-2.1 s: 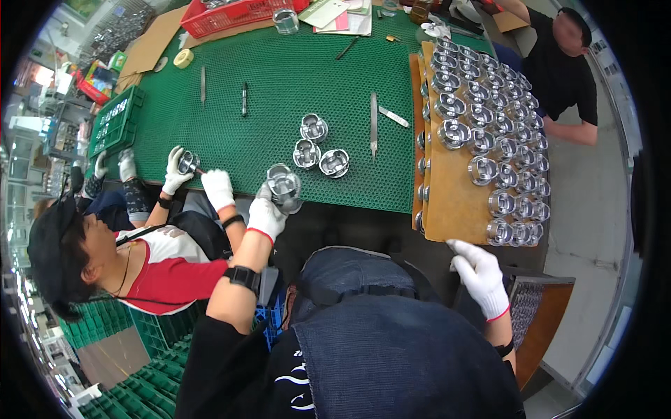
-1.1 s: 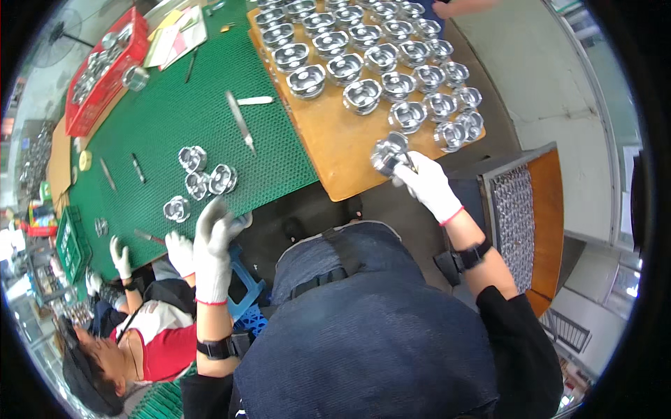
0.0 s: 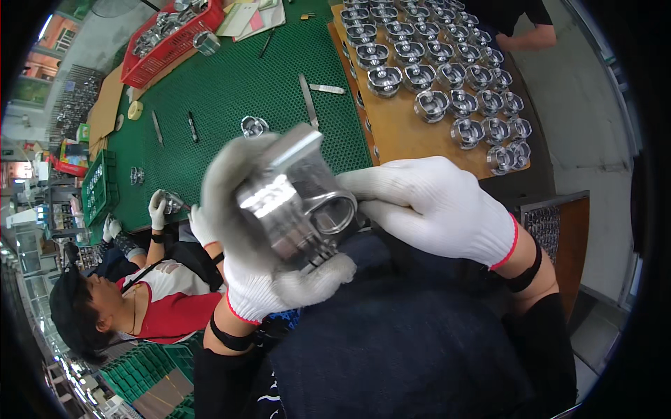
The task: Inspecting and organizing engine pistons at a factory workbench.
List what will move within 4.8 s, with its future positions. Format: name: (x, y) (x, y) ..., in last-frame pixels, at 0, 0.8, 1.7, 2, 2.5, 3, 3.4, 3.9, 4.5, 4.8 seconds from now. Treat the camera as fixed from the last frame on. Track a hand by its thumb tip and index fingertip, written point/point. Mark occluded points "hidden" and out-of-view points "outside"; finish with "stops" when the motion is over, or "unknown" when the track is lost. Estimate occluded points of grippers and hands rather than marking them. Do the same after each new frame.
silver engine piston: (297, 199) (326, 171) (226, 157) (223, 169) (223, 169) hidden hidden hidden hidden hidden
silver engine piston: (501, 159) (501, 159) (501, 159) (501, 159) (495, 159) (388, 161) (313, 189) (237, 178) (322, 194) (247, 170)
small metal deburring blade: hidden hidden (406, 199) (469, 179) (495, 171) (486, 160) (471, 143) (413, 92) (379, 127) (368, 139)
left hand: (353, 275)/(234, 142) (345, 251)/(298, 134) (225, 175)/(226, 169) (227, 193)/(219, 187) (283, 173)/(279, 160) (383, 206)/(346, 110) (340, 254)/(287, 124) (170, 216)/(222, 126) (349, 278)/(289, 139) (196, 189)/(241, 128)
right hand: (381, 201)/(349, 184) (386, 192)/(367, 182) (410, 214)/(403, 197) (466, 192)/(470, 181) (487, 171)/(489, 168) (457, 190)/(430, 154) (396, 175)/(361, 152) (423, 126)/(391, 92) (386, 196)/(366, 180) (387, 158)/(366, 140)

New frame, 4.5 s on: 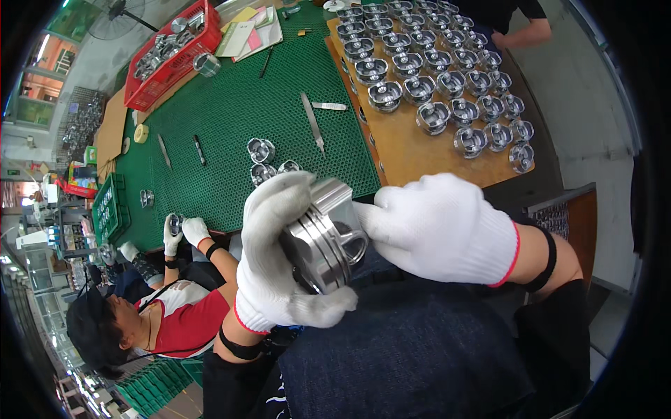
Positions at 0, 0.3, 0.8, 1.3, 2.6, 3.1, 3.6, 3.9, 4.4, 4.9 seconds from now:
silver engine piston: (323, 235) (254, 207) (225, 209) (226, 194) hidden hidden hidden hidden hidden hidden
silver engine piston: (521, 157) (521, 157) (521, 157) (521, 157) (338, 228) (292, 231) (299, 218) (331, 221) (248, 190) (222, 198)
small metal deburring blade: (375, 159) (366, 168) (404, 226) hidden (379, 206) hidden hidden hidden (401, 192) (428, 208)
left hand: (353, 304)/(289, 186) (208, 229)/(245, 165) (228, 190)/(231, 182) (239, 239)/(240, 235) (368, 292)/(305, 172) (329, 300)/(226, 203) (336, 256)/(274, 170) (362, 273)/(294, 185) (228, 199)/(238, 189) (234, 201)/(230, 192)
right hand: (385, 225)/(366, 210) (385, 186)/(365, 169) (426, 247)/(422, 233) (481, 206)/(482, 198) (431, 202)/(401, 186) (341, 231)/(320, 219) (380, 201)/(360, 186) (373, 217)/(360, 203) (416, 200)/(404, 186) (440, 220)/(435, 206)

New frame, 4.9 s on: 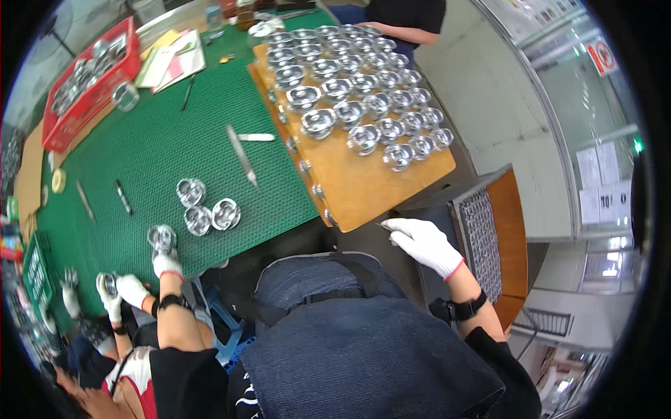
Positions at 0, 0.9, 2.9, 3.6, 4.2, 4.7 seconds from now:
silver engine piston: (441, 138) (459, 168) (384, 267) (172, 231) (181, 234) (181, 234)
silver engine piston: (398, 156) (398, 156) (398, 156) (398, 156) (408, 161) (389, 206)
left hand: (174, 241)/(169, 232) (284, 256)/(267, 242) (383, 304)/(349, 233) (180, 242)/(169, 233) (197, 258)/(191, 250) (400, 242)/(330, 170)
right hand: (398, 234)/(390, 222) (460, 176)/(457, 176) (377, 253)/(367, 244) (388, 245)/(378, 233) (395, 174)/(398, 165) (414, 236)/(392, 222)

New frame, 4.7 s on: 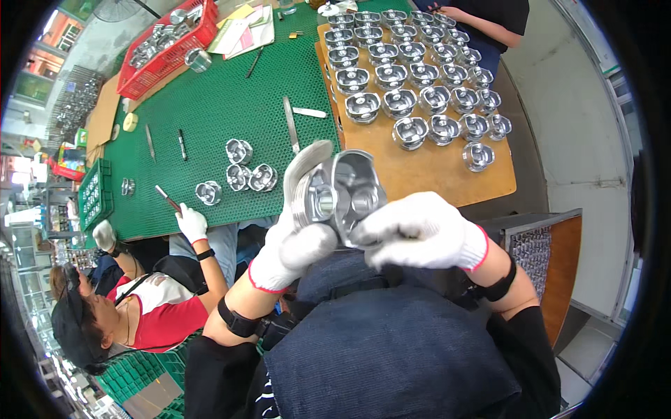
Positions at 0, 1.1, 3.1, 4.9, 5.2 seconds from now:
silver engine piston: (341, 199) (249, 257) (201, 185) hidden hidden
silver engine piston: (478, 156) (478, 156) (478, 156) (234, 234) (239, 247)
small metal deburring blade: hidden (344, 209) hidden hidden (297, 241)
left hand: (327, 243)/(315, 150) (228, 266)/(244, 192) (198, 192)/(199, 192) (273, 334)/(153, 243) (243, 310)/(201, 204)
right hand: (385, 244)/(367, 220) (364, 219)/(330, 197) (415, 244)/(417, 230) (311, 257)/(288, 234) (343, 250)/(308, 230)

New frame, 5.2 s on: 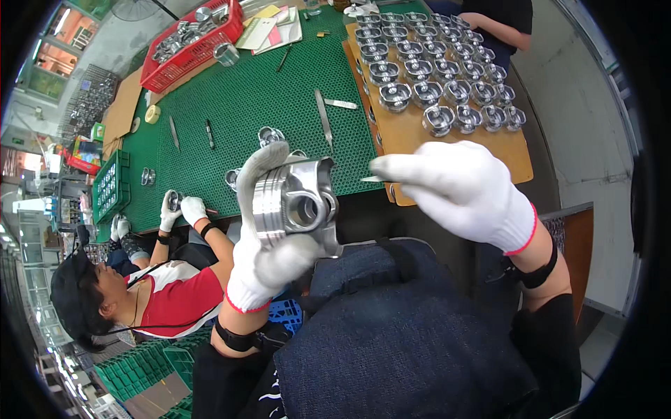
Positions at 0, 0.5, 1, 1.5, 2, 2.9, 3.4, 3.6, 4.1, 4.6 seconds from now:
silver engine piston: (296, 206) (343, 217) (265, 156) (267, 173) (239, 161) (244, 151) stops
silver engine piston: (438, 119) (438, 119) (438, 119) (438, 119) (438, 119) (365, 161) (369, 186) (365, 196) (295, 187) (357, 205)
small metal deburring blade: (373, 179) (398, 166) (414, 157) (419, 183) (436, 201) hidden hidden (388, 193) (386, 157) hidden
left hand: (325, 242)/(273, 146) (380, 264)/(338, 177) (188, 161)/(280, 120) (248, 175)/(255, 172) (245, 164)/(246, 160) (354, 159)/(338, 124) (397, 231)/(354, 121) (389, 249)/(344, 134) (251, 176)/(283, 148) (381, 269)/(349, 161)
right hand: (415, 187)/(386, 166) (385, 216)/(370, 202) (429, 168)/(412, 152) (428, 194)/(418, 182) (444, 213)/(442, 199) (409, 183)/(389, 161) (430, 169)/(413, 156) (418, 192)/(409, 182) (423, 162)/(398, 145) (401, 213)/(381, 202)

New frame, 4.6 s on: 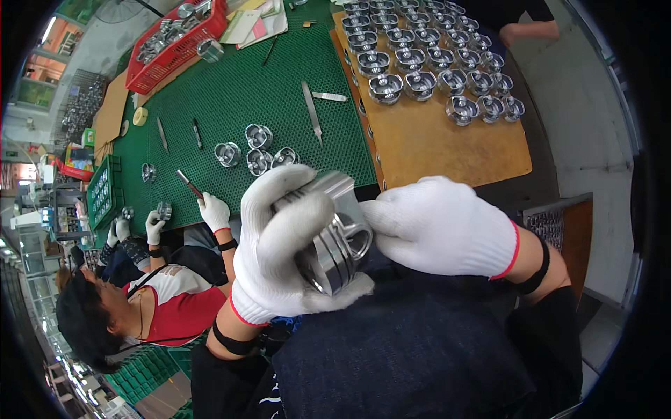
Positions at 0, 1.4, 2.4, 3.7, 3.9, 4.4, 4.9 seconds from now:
silver engine piston: (330, 230) (238, 182) (238, 182) hidden hidden hidden hidden
silver engine piston: (462, 109) (462, 109) (344, 200) (323, 213) (321, 210) (309, 167) (208, 228)
small metal deburring blade: hidden hidden hidden (353, 217) (348, 221) (359, 200) (365, 189)
left hand: (361, 289)/(314, 193) (241, 217)/(241, 211) (370, 239)/(317, 125) (364, 289)/(291, 157) (365, 279)/(278, 173) (221, 228)/(221, 154) (151, 245)/(187, 208)
right hand: (382, 232)/(361, 218) (460, 136)/(464, 124) (441, 170)/(409, 147) (391, 207)/(379, 195) (363, 223)/(342, 206) (418, 268)/(413, 252) (358, 198)/(360, 182)

